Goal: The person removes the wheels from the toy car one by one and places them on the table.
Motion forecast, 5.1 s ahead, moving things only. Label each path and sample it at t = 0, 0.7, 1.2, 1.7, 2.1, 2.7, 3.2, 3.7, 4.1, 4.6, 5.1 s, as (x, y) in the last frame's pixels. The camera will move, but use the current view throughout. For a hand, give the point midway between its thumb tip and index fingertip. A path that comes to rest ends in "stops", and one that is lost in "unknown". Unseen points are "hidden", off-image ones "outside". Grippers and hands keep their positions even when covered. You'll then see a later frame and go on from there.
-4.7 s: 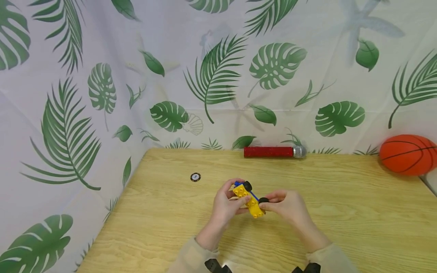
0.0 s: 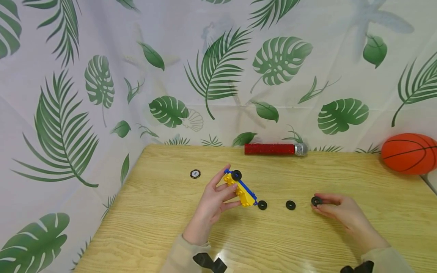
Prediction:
yellow and blue toy car: (241, 189) (242, 189) (242, 189) (244, 190) (247, 194) (250, 197) (252, 199) (254, 202) (255, 203) (257, 208) (257, 210)
black toy wheel: (236, 175) (237, 176) (238, 176) (240, 177) (245, 181) (249, 186) (253, 185) (256, 188) (259, 190) (262, 194) (263, 196)
left hand: (238, 172) (239, 172) (240, 172) (242, 173) (247, 176) (251, 178) (254, 179) (255, 182) (258, 183) (260, 186) (261, 188)
right hand: (314, 197) (314, 199) (314, 199) (312, 190) (299, 178) (282, 180) (269, 179) (265, 179) (265, 182) (264, 185) (263, 187)

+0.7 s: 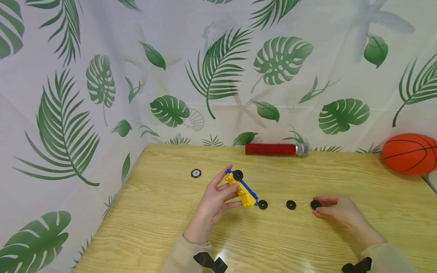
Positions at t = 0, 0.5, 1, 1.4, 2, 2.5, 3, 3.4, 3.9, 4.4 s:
yellow and blue toy car: (242, 189) (243, 189) (244, 190) (248, 194) (250, 197) (253, 198) (254, 202) (256, 203) (257, 207) (258, 209)
black toy wheel: (238, 175) (239, 176) (241, 177) (246, 181) (250, 185) (253, 185) (256, 187) (260, 189) (262, 194) (264, 196)
left hand: (240, 171) (241, 171) (243, 172) (247, 176) (252, 178) (254, 179) (255, 181) (258, 183) (261, 186) (262, 188)
right hand: (314, 199) (315, 199) (313, 190) (300, 178) (282, 179) (270, 178) (266, 179) (266, 181) (264, 184) (263, 187)

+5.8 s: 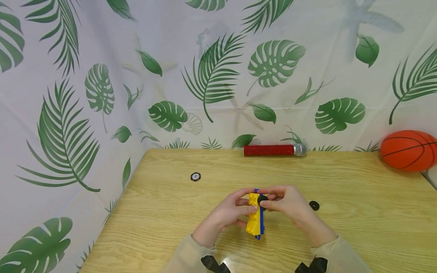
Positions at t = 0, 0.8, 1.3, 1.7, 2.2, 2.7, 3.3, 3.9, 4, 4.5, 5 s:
yellow and blue toy car: (255, 215) (256, 213) (251, 207) (250, 205) (249, 204) (244, 201) (237, 197) stops
black toy wheel: (263, 201) (263, 201) (266, 195) (269, 192) (271, 189) (267, 191) (267, 191) (267, 191) (267, 191) (267, 191) (265, 201)
left hand: (261, 192) (260, 192) (258, 187) (254, 184) (252, 185) (247, 184) (239, 181) stops
right hand: (262, 191) (262, 190) (266, 185) (268, 184) (272, 183) (277, 183) (278, 182) (271, 184) (270, 184) (268, 187) (266, 196)

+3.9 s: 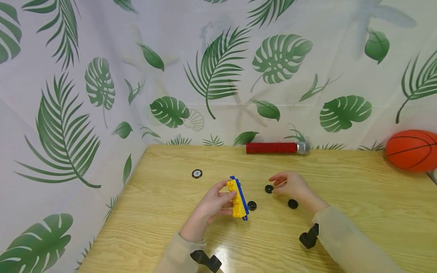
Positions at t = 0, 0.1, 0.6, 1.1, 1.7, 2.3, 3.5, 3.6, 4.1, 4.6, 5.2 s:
black toy wheel: (269, 189) (269, 189) (269, 190) (267, 199) (266, 202) stops
black toy wheel: (252, 206) (252, 206) (252, 206) (252, 206) (252, 206) (251, 208) (282, 192) (290, 190) (317, 191) (333, 197) (336, 205)
left hand: (240, 182) (239, 182) (237, 181) (239, 182) (235, 180) stops
right hand: (273, 182) (272, 183) (270, 186) (269, 195) (266, 191) (255, 198) (280, 184) (288, 182) (312, 183) (327, 191) (333, 196)

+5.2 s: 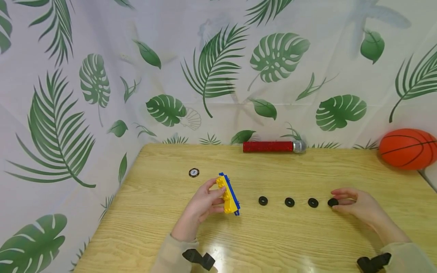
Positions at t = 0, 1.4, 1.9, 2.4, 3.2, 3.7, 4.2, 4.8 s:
yellow and blue toy car: (228, 193) (228, 191) (230, 192) (236, 196) (242, 199) (249, 203) (249, 201) (256, 192)
left hand: (229, 179) (230, 175) (231, 176) (240, 180) (247, 185) (254, 190) (254, 189) (250, 186)
right hand: (329, 194) (328, 185) (311, 178) (292, 178) (269, 176) (260, 184) (262, 185) (274, 183)

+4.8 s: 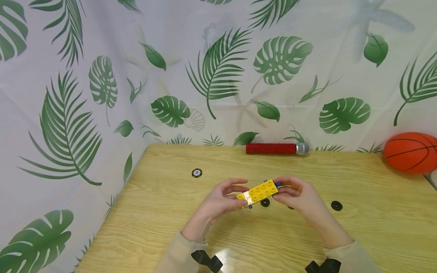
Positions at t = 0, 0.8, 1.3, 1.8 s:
yellow and blue toy car: (258, 193) (257, 198) (257, 210) (257, 218)
left hand: (252, 187) (249, 189) (250, 200) (250, 207)
right hand: (276, 184) (275, 191) (274, 204) (273, 212)

